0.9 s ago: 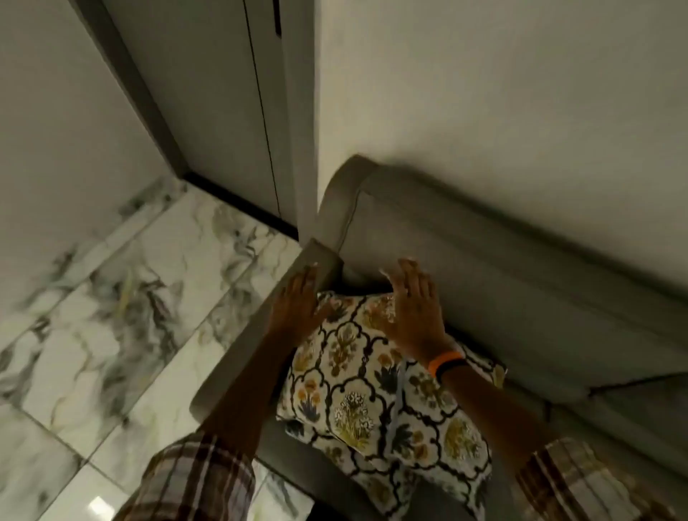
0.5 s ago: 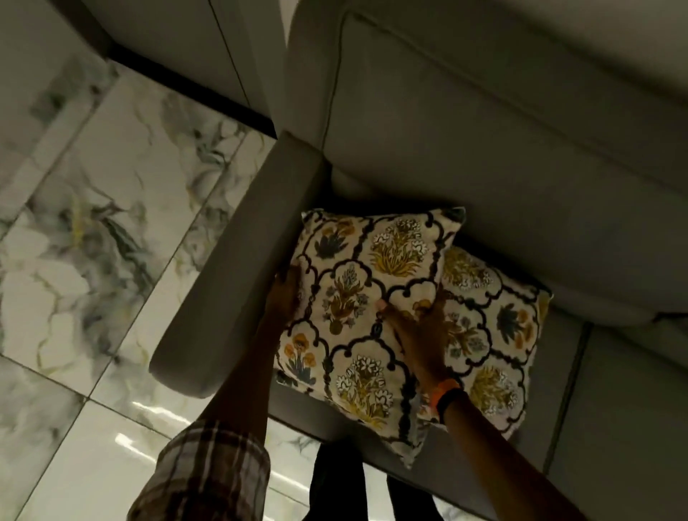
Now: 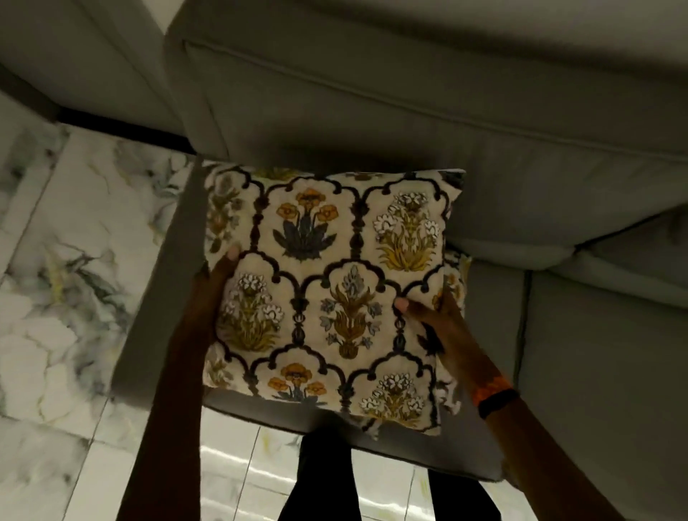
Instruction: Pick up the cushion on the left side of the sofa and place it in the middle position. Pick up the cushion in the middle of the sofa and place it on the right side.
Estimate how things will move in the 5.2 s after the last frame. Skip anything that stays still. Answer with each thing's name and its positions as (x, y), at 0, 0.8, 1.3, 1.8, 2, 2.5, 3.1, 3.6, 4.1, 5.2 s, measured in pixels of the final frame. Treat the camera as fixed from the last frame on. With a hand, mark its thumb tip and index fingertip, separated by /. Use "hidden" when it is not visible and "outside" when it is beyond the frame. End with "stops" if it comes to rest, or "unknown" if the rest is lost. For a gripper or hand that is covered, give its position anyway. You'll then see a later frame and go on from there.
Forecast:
floral patterned cushion: (331, 290) (581, 288) (591, 290) stops
floral patterned cushion: (456, 281) (456, 281) (456, 281) (378, 310) (383, 314) (646, 382) outside outside outside outside
floral patterned cushion: (335, 408) (335, 408) (335, 408) (335, 408) (335, 408) (335, 408) hidden hidden hidden (323, 297)
left hand: (236, 247)/(237, 245) (558, 313)/(505, 264) (483, 301)/(453, 269) (323, 280)/(309, 275) (296, 296)/(296, 288) (657, 426)/(572, 331) outside outside outside (281, 287)/(263, 273)
right hand: (392, 305)/(412, 265) (623, 332)/(634, 301) (538, 352)/(527, 352) (433, 292)/(430, 282) (441, 308)/(447, 287) outside outside outside outside (346, 307)/(368, 286)

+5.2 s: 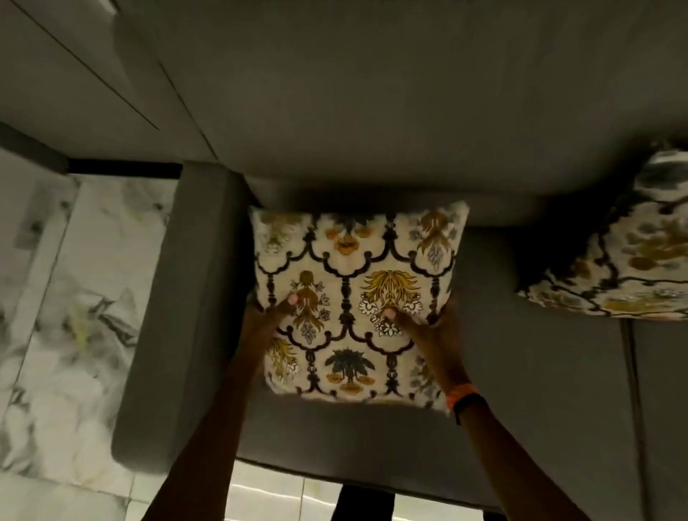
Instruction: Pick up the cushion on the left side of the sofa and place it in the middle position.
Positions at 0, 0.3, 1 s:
floral patterned cushion: (355, 304) (309, 219) (297, 224)
left hand: (300, 298)/(277, 285) (270, 255)/(240, 218) (498, 380)/(449, 327)
right hand: (388, 313)/(413, 282) (346, 263)/(375, 227) (520, 370)/(548, 334)

